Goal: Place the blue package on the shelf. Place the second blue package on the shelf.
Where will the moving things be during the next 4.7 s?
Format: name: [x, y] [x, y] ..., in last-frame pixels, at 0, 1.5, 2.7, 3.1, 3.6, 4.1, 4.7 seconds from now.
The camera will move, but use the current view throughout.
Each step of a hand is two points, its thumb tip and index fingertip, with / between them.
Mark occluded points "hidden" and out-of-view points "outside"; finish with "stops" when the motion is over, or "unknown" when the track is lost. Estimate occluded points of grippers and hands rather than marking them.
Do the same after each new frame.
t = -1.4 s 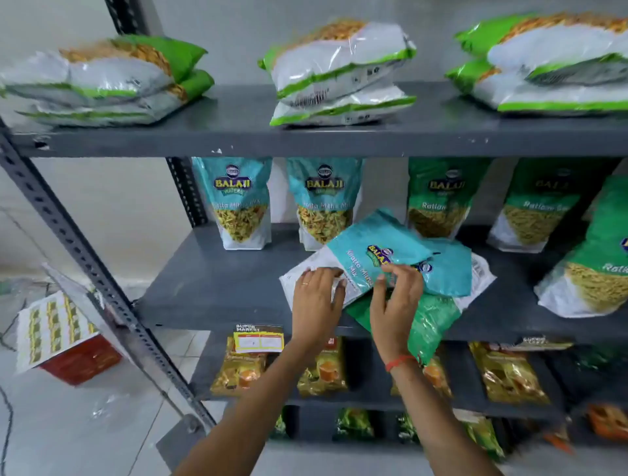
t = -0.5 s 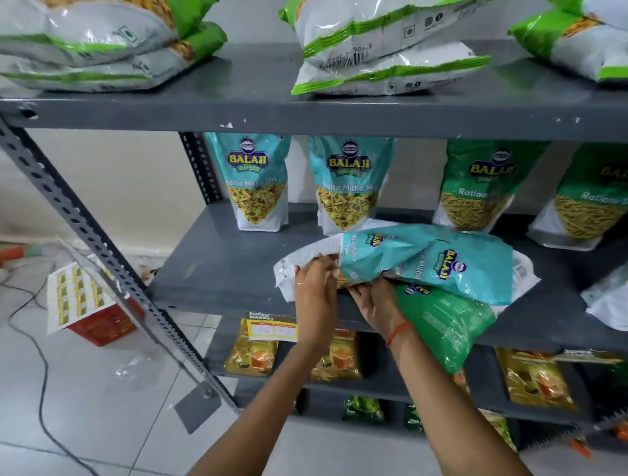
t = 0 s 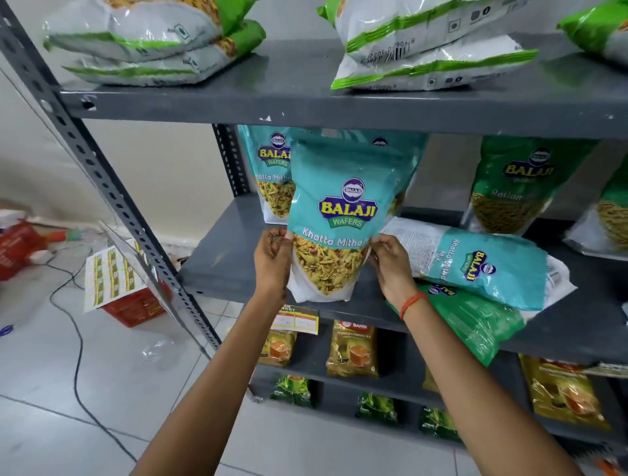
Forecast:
blue Balaji snack pouch: [341, 220] [242, 212] [213, 211] stops
blue Balaji snack pouch: [461, 260] [461, 260] [461, 260] [450, 259] [445, 247] [395, 219] [384, 232]
left hand: [290, 233]/[291, 234] [188, 225]/[192, 219] [376, 272]/[372, 248] [427, 288]/[431, 270] [401, 247]/[410, 237] [347, 225]/[348, 226] [328, 243]/[330, 244]
right hand: [371, 241]/[369, 239] [275, 231]/[271, 229] [406, 256]/[413, 243] [467, 302]/[464, 298] [456, 267]/[463, 252] [433, 243]/[431, 240] [438, 258]/[434, 259]

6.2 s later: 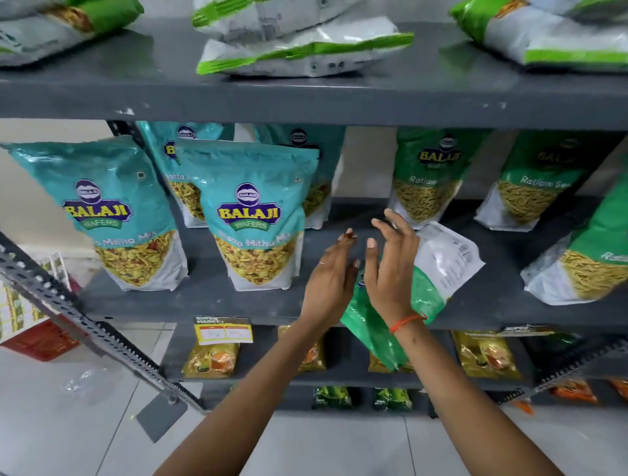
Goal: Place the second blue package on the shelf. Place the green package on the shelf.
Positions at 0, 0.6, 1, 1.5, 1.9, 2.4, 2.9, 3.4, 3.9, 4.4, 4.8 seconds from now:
green Balaji snack pouch: [414, 292] [421, 300] [437, 251] [499, 233] [505, 238] [441, 229] stops
green Balaji snack pouch: [591, 250] [591, 250] [591, 250] [591, 250] [591, 250] [591, 250] [591, 250] [591, 250] outside outside outside
left hand: [356, 264]/[353, 237] [380, 272]/[375, 269] [392, 264]/[391, 253] [427, 231]/[424, 242] [430, 236]/[427, 247] [392, 225]/[389, 237] [443, 250]/[407, 221] [573, 281]/[535, 243] [572, 291]/[538, 271] [577, 290]/[542, 268] [606, 276]/[562, 235]
right hand: [374, 237]/[375, 220] [458, 305]/[446, 288] [486, 266]/[483, 255] [533, 247]/[540, 264] [546, 253]/[533, 258] [483, 239]/[471, 247] [503, 234]/[504, 215] outside outside/[609, 262] outside/[616, 265] outside

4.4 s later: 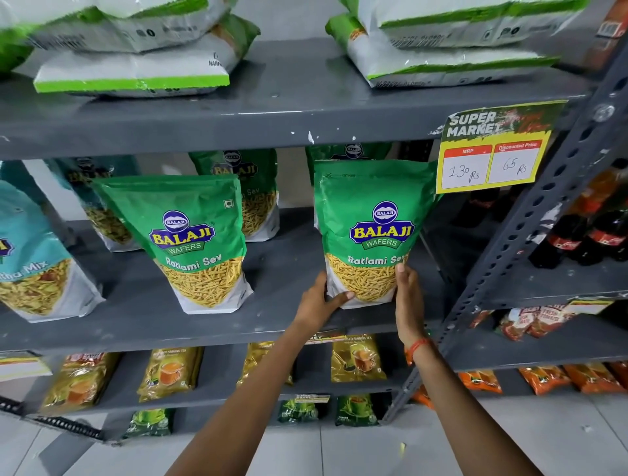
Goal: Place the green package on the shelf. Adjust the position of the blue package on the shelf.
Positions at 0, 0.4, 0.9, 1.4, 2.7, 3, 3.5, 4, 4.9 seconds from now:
blue Balaji snack pouch: [27, 257] [27, 257] [27, 257] [27, 257] [27, 257] [27, 257] [27, 257] [27, 257] [86, 254]
green Balaji snack pouch: [186, 243] [186, 243] [195, 243] [245, 246] [248, 245] [252, 245] [248, 242] [281, 251] [281, 251]
left hand: [352, 293]/[337, 273] [333, 281]/[301, 243] [173, 272]/[147, 250] [223, 300]/[212, 290] [223, 310]/[214, 290] [225, 311]/[213, 289] [207, 302]/[184, 275] [19, 288]/outside [59, 325]/[47, 304]
right hand: [400, 265]/[392, 265] [373, 263]/[388, 239] [236, 272]/[240, 262] [264, 280]/[263, 267] [254, 295]/[260, 287] [256, 300]/[266, 288] [247, 286]/[270, 266] [58, 278]/[82, 249] [90, 325]/[119, 293]

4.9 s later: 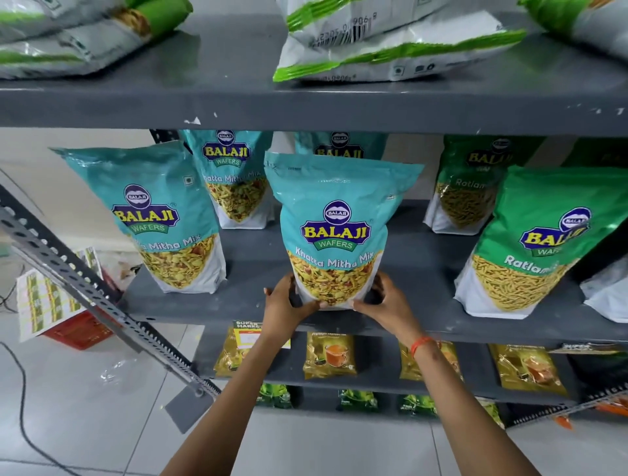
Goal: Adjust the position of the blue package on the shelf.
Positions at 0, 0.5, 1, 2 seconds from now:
blue Balaji snack pouch: [152, 220] [152, 220] [152, 220] [209, 230]
blue Balaji snack pouch: [336, 234] [336, 233] [349, 233] [349, 233]
left hand: [325, 303]/[306, 280] [328, 304]/[305, 273] [220, 261]/[169, 228] [205, 292]/[186, 273]
right hand: [347, 306]/[362, 276] [342, 310]/[368, 266] [243, 252]/[270, 215] [224, 300]/[244, 276]

